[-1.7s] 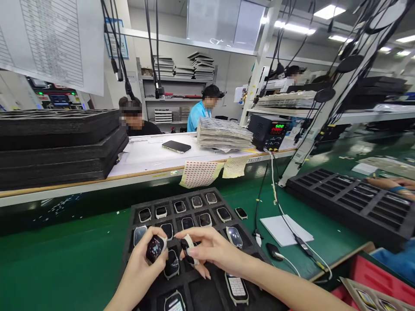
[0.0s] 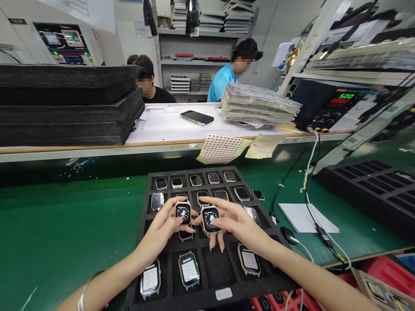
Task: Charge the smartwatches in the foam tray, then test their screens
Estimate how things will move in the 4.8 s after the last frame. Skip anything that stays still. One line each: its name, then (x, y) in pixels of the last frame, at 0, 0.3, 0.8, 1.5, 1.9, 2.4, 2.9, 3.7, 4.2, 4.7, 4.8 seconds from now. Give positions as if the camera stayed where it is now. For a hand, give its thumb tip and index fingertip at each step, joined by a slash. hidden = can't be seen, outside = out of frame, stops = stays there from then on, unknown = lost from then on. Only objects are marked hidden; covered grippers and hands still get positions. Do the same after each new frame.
silver square smartwatch: (183, 213) (184, 214) (175, 209) (171, 216) (171, 220) (173, 215) (176, 219) (177, 223) (174, 222) (171, 217) (171, 219)
silver square smartwatch: (210, 219) (211, 221) (210, 250) (212, 259) stops
silver square smartwatch: (185, 233) (185, 233) (185, 233) (188, 227) (198, 203) (201, 209) (200, 214) (199, 220) stops
left hand: (182, 215)/(186, 198) (183, 215)/(187, 199) (184, 212)/(180, 195) (184, 223)/(178, 200) (182, 222)/(181, 206) (184, 219)/(181, 198) (184, 223)/(186, 212) (184, 226)/(187, 216) (181, 225)/(185, 215) (178, 220)/(181, 211) (178, 221)/(181, 212)
right hand: (210, 218)/(198, 196) (209, 216)/(198, 198) (213, 278)/(198, 239) (180, 234)/(179, 227) (192, 205)/(191, 203) (205, 211)/(192, 196) (205, 211)/(189, 199) (201, 220)/(189, 209) stops

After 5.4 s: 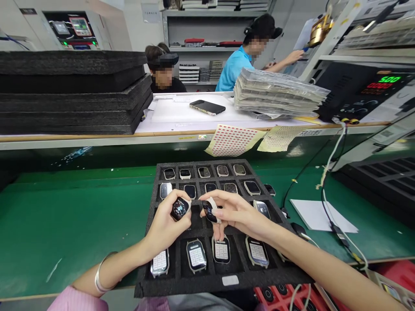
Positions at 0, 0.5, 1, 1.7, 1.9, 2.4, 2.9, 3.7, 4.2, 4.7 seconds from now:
silver square smartwatch: (180, 208) (186, 201) (188, 204) (180, 209) (182, 207) (181, 209) (183, 209) (182, 210) (181, 210) (186, 202)
silver square smartwatch: (210, 210) (210, 203) (213, 202) (211, 210) (210, 210) (210, 212) (211, 212) (211, 212) (211, 212) (210, 206)
left hand: (188, 209)/(190, 201) (191, 203)/(191, 188) (189, 201)/(194, 190) (190, 209)/(191, 202) (191, 210)/(192, 200) (187, 212)/(191, 203) (188, 213)/(192, 203) (187, 213)/(190, 204) (188, 212)/(189, 204) (191, 202)/(190, 188)
right hand: (213, 211)/(200, 199) (214, 202)/(202, 191) (215, 203)/(203, 187) (213, 210)/(200, 198) (212, 211)/(199, 195) (211, 213)/(197, 198) (212, 214)/(198, 199) (214, 214)/(198, 199) (213, 214)/(198, 199) (215, 202)/(202, 192)

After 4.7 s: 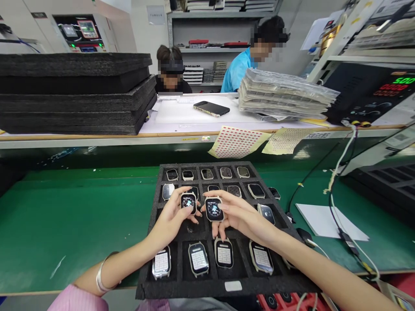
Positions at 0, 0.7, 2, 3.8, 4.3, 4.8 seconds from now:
silver square smartwatch: (188, 204) (192, 207) (165, 212) stops
silver square smartwatch: (213, 209) (218, 212) (190, 219) hidden hidden hidden
silver square smartwatch: hidden hidden (216, 217) hidden hidden (215, 200)
left hand: (194, 204)/(193, 190) (194, 206)/(197, 193) (171, 216)/(170, 195) unknown
right hand: (218, 205)/(205, 194) (217, 209)/(204, 193) (227, 205)/(227, 208) unknown

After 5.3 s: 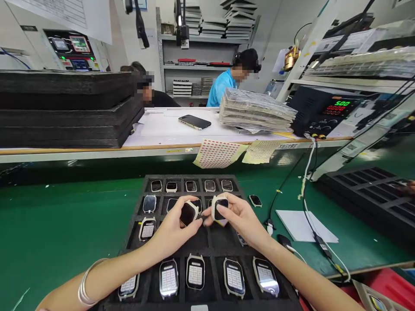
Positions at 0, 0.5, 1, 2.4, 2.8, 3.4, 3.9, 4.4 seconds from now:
silver square smartwatch: (189, 213) (189, 212) (189, 211) (193, 225) (191, 221) (191, 224) (196, 220) (192, 217)
silver square smartwatch: (220, 209) (214, 208) (209, 207) (215, 228) (214, 228) (218, 228) (218, 223) (213, 219)
right hand: (214, 203)/(210, 203) (159, 204)/(153, 189) (213, 205)/(204, 198) (220, 231)/(205, 216) (219, 232)/(204, 216) (224, 232)/(206, 216) (226, 222)/(207, 207) (212, 234)/(208, 206)

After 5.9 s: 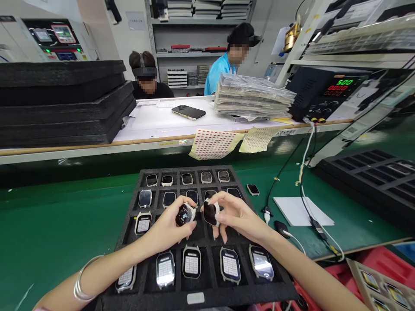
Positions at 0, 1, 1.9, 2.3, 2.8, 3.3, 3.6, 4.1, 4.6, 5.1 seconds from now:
silver square smartwatch: (211, 213) (211, 219) (210, 219) (208, 216) (211, 207) (213, 211) (211, 212) (213, 221) (215, 228) (215, 228)
silver square smartwatch: hidden hidden hidden hidden hidden hidden hidden hidden (236, 221) (240, 205)
left hand: (194, 222)/(195, 207) (192, 222)/(193, 214) (192, 221)/(191, 210) (195, 218)/(192, 206) (190, 211)/(195, 199) (192, 218)/(198, 204) (191, 222)/(198, 204) (200, 212)/(199, 206) (202, 220)/(199, 206) (201, 221)/(198, 205)
right hand: (216, 216)/(211, 204) (215, 222)/(208, 211) (214, 221)/(207, 210) (216, 216)/(205, 204) (214, 207)/(204, 193) (211, 212)/(204, 200) (211, 227)/(203, 198) (220, 228)/(211, 207) (237, 220)/(233, 216) (240, 200)/(231, 198)

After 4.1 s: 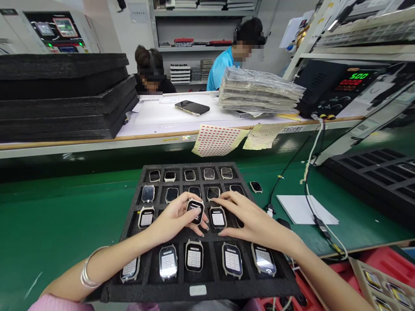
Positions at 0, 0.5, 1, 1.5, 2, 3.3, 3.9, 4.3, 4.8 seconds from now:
silver square smartwatch: hidden (240, 218) (245, 202) (218, 204) (218, 211) (218, 212) (217, 211) (219, 207) (221, 209)
left hand: (204, 208)/(202, 202) (206, 216)/(203, 202) (205, 217)/(202, 202) (204, 213)/(199, 199) (197, 217)/(198, 206) (194, 217)/(198, 205) (199, 219)/(198, 200) (195, 214)/(201, 198) (194, 215)/(203, 201)
right hand: (223, 224)/(214, 203) (240, 217)/(236, 213) (245, 197)/(235, 195) (224, 206)/(210, 189) (226, 213)/(208, 196) (222, 216)/(208, 198) (222, 212)/(207, 191) (220, 209)/(209, 191) (219, 207)/(209, 193)

